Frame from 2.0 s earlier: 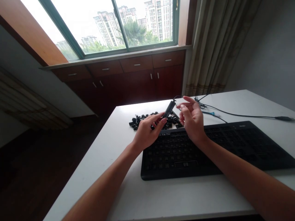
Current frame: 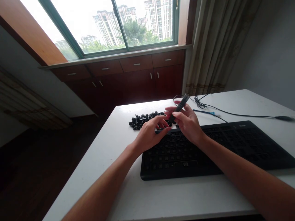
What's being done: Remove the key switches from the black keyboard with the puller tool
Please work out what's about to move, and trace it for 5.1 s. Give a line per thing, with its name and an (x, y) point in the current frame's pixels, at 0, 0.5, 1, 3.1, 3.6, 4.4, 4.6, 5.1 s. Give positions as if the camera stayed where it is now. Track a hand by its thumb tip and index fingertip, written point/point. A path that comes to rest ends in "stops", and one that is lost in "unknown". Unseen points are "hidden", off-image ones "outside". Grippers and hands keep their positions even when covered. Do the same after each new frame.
black bar-shaped puller tool: (179, 108) (183, 111) (186, 108) (180, 110) (180, 113) (162, 113) (165, 113) (170, 111)
left hand: (169, 128)/(169, 118) (169, 125)/(170, 118) (170, 127)/(170, 122) (165, 125)/(168, 124) (161, 129)/(168, 127) (167, 141)/(160, 108) (171, 146)/(167, 114) (177, 132)/(170, 117)
right hand: (174, 112)/(176, 104) (182, 103)/(175, 110) (184, 101)/(183, 102) (173, 108)/(172, 117) (171, 112)/(172, 120) (154, 115)/(158, 115) (156, 113)/(160, 115) (159, 114)/(162, 115)

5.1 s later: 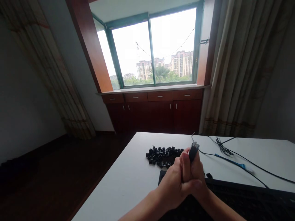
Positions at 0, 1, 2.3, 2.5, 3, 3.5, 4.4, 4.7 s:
black bar-shaped puller tool: (192, 155) (207, 151) (194, 157) (191, 160) (191, 161) (192, 163) (204, 153) (204, 153)
left hand: (200, 184)/(192, 161) (192, 185)/(190, 181) (196, 201)/(189, 154) (191, 196)/(191, 157) (188, 185)/(191, 168) (188, 184)/(191, 155) (193, 187)/(193, 182) (193, 184)/(194, 182)
right hand: (181, 155)/(184, 156) (208, 143)/(201, 151) (187, 155)/(188, 162) (185, 157)/(184, 162) (187, 155)/(184, 159) (185, 160)/(184, 162) (200, 147)/(196, 153) (200, 147)/(196, 154)

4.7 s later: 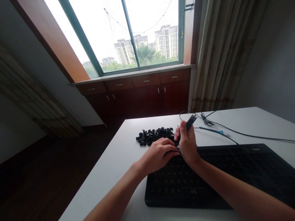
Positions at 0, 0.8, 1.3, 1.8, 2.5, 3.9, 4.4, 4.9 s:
black bar-shaped puller tool: (187, 126) (182, 128) (182, 129) (182, 131) (181, 133) (176, 137) (184, 132) (194, 126)
left hand: (178, 154)/(180, 153) (178, 156)/(179, 151) (176, 158)/(178, 151) (175, 158)/(176, 153) (174, 157)/(175, 153) (189, 160)/(178, 135) (190, 171)/(179, 138) (178, 157)/(178, 153)
right hand: (184, 122)/(180, 129) (177, 123)/(177, 133) (176, 127)/(178, 136) (176, 130)/(178, 138) (173, 131)/(178, 143) (167, 134)/(172, 145) (173, 128)/(178, 142) (184, 122)/(189, 135)

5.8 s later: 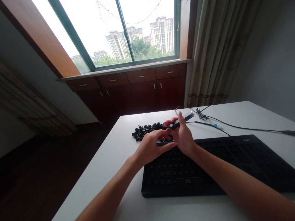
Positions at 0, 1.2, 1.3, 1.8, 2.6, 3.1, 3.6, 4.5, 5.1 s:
black bar-shaped puller tool: (182, 121) (175, 120) (173, 120) (167, 124) (163, 127) (176, 121) (178, 123) (171, 131) (170, 134)
left hand: (175, 145)/(171, 134) (164, 130)/(163, 126) (164, 131)/(163, 127) (162, 127)/(163, 125) (161, 127)/(159, 124) (158, 124)/(162, 125) (162, 126)/(164, 132) (162, 127)/(165, 136) (160, 126)/(160, 137)
right hand: (182, 112)/(173, 122) (174, 115)/(169, 123) (173, 116)/(169, 125) (166, 121)/(163, 126) (161, 131)/(161, 121) (168, 120)/(171, 120) (174, 117)/(172, 115) (165, 128)/(167, 137) (163, 130)/(163, 133)

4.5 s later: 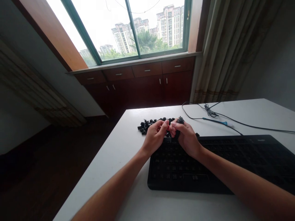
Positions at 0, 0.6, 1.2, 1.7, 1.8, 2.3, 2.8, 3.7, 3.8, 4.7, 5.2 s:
black bar-shaped puller tool: (179, 126) (178, 128) (180, 125) (183, 124) (185, 124) (186, 124) (180, 125) (177, 129) (179, 128) (181, 126) (168, 130)
left hand: (169, 121)/(171, 131) (167, 121)/(166, 131) (165, 123)/(173, 137) (181, 137)/(180, 121) (177, 133)/(179, 121) (169, 138)/(168, 137) (166, 129)/(164, 130) (157, 118)/(172, 130) (159, 119)/(173, 132) (158, 118)/(165, 129) (155, 119)/(168, 131)
right hand: (173, 122)/(175, 132) (171, 124)/(170, 128) (169, 122)/(173, 136) (173, 118)/(178, 133) (175, 117)/(179, 133) (177, 116)/(179, 129) (172, 120)/(172, 131) (166, 123)/(169, 138) (170, 120)/(172, 136) (172, 119)/(175, 132) (159, 129)/(163, 139)

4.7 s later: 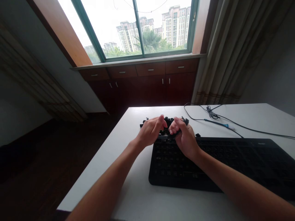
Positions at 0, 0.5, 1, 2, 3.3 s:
black bar-shaped puller tool: (183, 125) (171, 128) (178, 127) (197, 131) (294, 174)
black keyboard: (225, 164) (225, 164) (225, 164) (225, 164) (197, 163)
left hand: (162, 116)/(167, 128) (158, 117)/(170, 130) (158, 117)/(168, 133) (156, 140)/(157, 133) (136, 164)/(133, 154)
right hand: (175, 118)/(178, 131) (162, 126)/(166, 137) (169, 122)/(171, 133) (201, 136)/(201, 130) (289, 179)/(283, 162)

